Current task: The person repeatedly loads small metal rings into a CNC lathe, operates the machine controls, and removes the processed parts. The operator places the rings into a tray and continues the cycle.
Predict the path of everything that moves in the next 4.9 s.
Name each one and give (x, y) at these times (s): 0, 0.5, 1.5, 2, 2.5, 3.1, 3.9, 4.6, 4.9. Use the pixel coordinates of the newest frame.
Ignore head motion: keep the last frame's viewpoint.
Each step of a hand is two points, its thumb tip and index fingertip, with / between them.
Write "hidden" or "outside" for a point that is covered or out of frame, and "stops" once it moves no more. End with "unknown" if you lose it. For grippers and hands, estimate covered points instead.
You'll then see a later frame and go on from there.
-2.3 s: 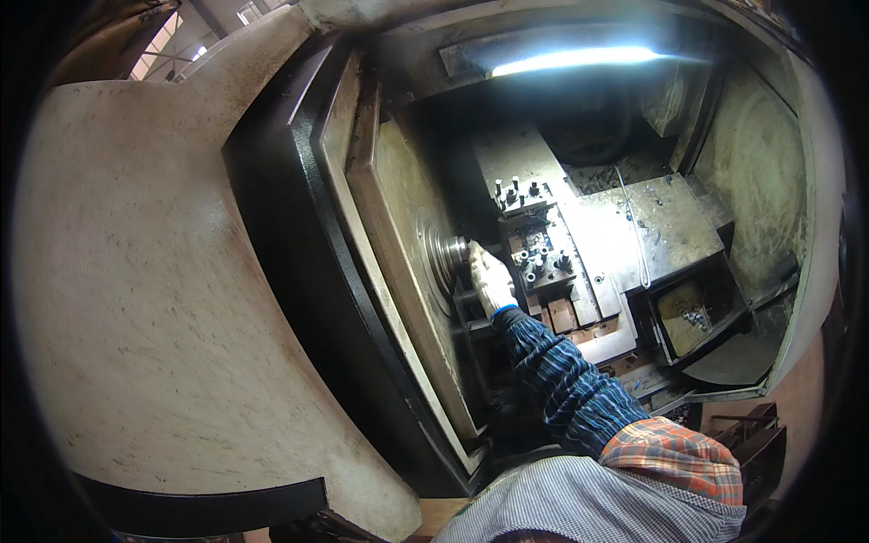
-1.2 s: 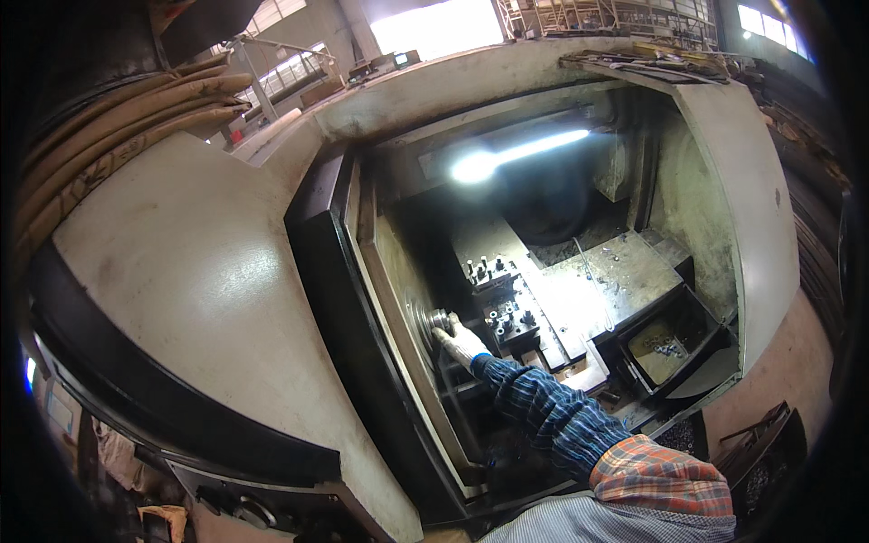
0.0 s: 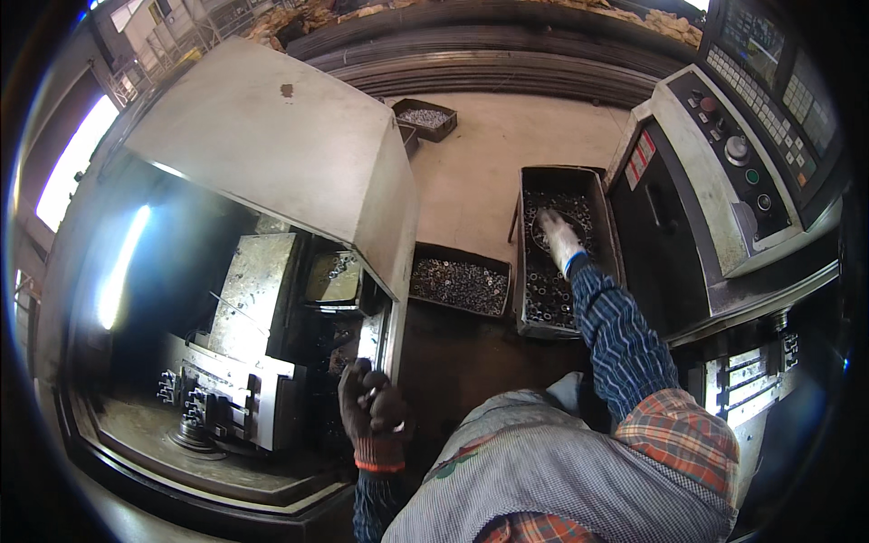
handful of small metal rings: (371, 396) (474, 299) (669, 237) (709, 175) (704, 185) (704, 189) (700, 187) (715, 225) (714, 227)
small metal ring: hidden hidden (747, 313) (763, 343) (768, 337) (769, 339) (770, 332) hidden hidden
left hand: (348, 368)/(363, 375) (452, 275)/(465, 273) (679, 210)/(680, 209) (722, 179)/(723, 158) (711, 188)/(721, 167) (710, 191)/(724, 167) (707, 192)/(717, 167) (718, 217)/(732, 196) (714, 224)/(734, 197)
right hand: (542, 214)/(547, 211) (515, 339)/(504, 319) (750, 326)/(748, 310) (764, 346)/(761, 343) (774, 336)/(768, 337) (777, 339)/(771, 336) (762, 333)/(766, 330) (787, 331)/(794, 326) (782, 334)/(780, 336)

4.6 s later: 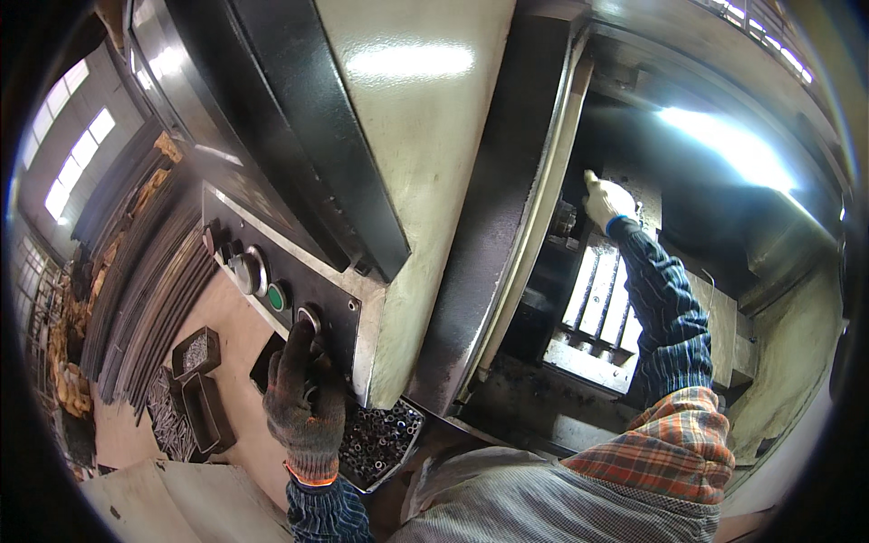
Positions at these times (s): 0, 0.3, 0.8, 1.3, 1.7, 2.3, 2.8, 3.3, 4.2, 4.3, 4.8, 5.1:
handful of small metal rings: (310, 394) (311, 397) (299, 456) (292, 503) outside hidden hidden hidden hidden hidden hidden hidden
left hand: (311, 366)/(299, 322) (320, 372)/(299, 324) (324, 372)/(308, 327) (304, 496)/(277, 470) outside unknown
right hand: (589, 196)/(592, 178) (589, 193)/(589, 194) (596, 164)/(592, 151) (627, 204)/(634, 200) (383, 404)/(363, 392) unknown

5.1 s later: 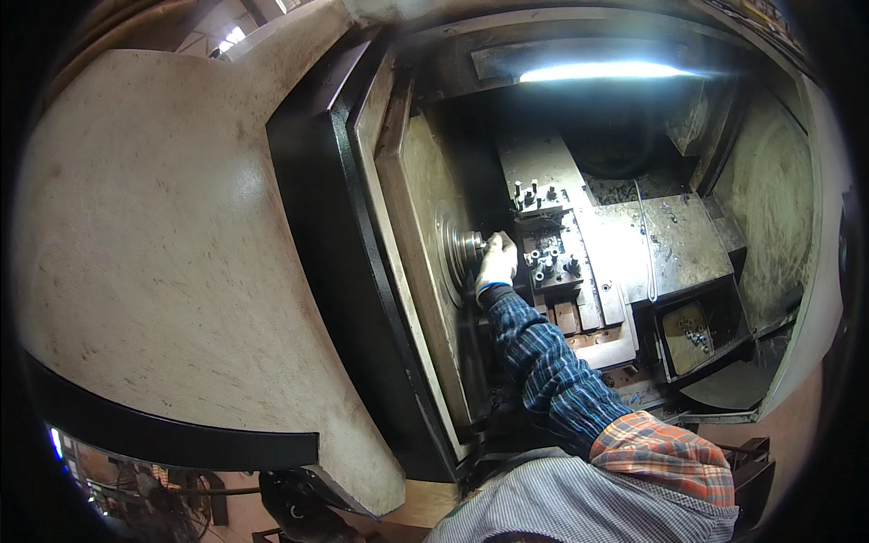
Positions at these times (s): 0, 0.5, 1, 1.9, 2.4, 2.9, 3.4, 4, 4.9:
left hand: (295, 485)/(272, 473) (290, 490)/(266, 473) (291, 485)/(270, 471) (320, 477)/(298, 466) (320, 481)/(304, 468) (487, 506)/(488, 484) (713, 507)/(711, 519) unknown
right hand: (496, 235)/(498, 232) (507, 234)/(501, 236) (470, 252)/(490, 243) (466, 247)/(498, 234) (526, 376)/(527, 365) (675, 472)/(668, 471) unknown

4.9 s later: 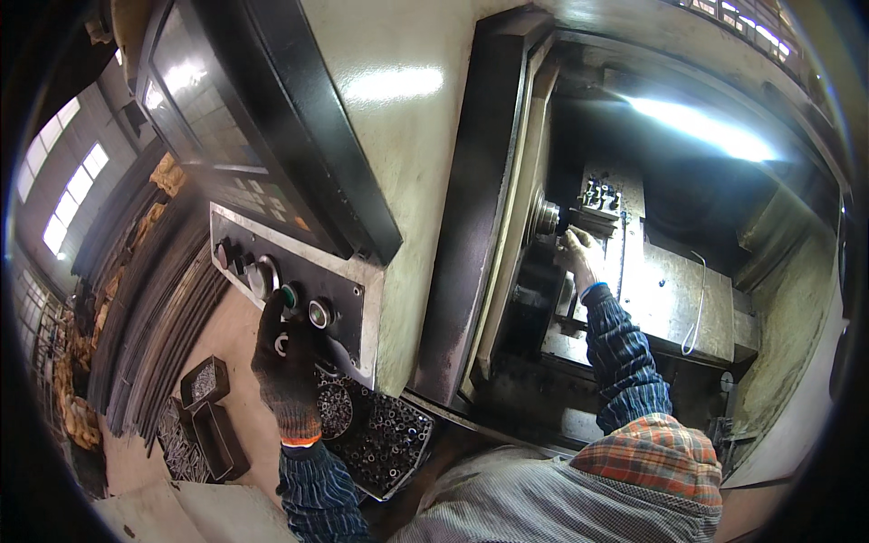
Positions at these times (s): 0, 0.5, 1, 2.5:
handful of small metal rings: (281, 345) (291, 358) (291, 363) (317, 423)
left hand: (297, 324)/(282, 297) (304, 341)/(285, 300) (306, 344)/(285, 303) (330, 415)/(315, 386)
right hand: (568, 234)/(566, 229) (570, 214)/(564, 215) (566, 219)/(564, 218) (581, 215)/(571, 211)

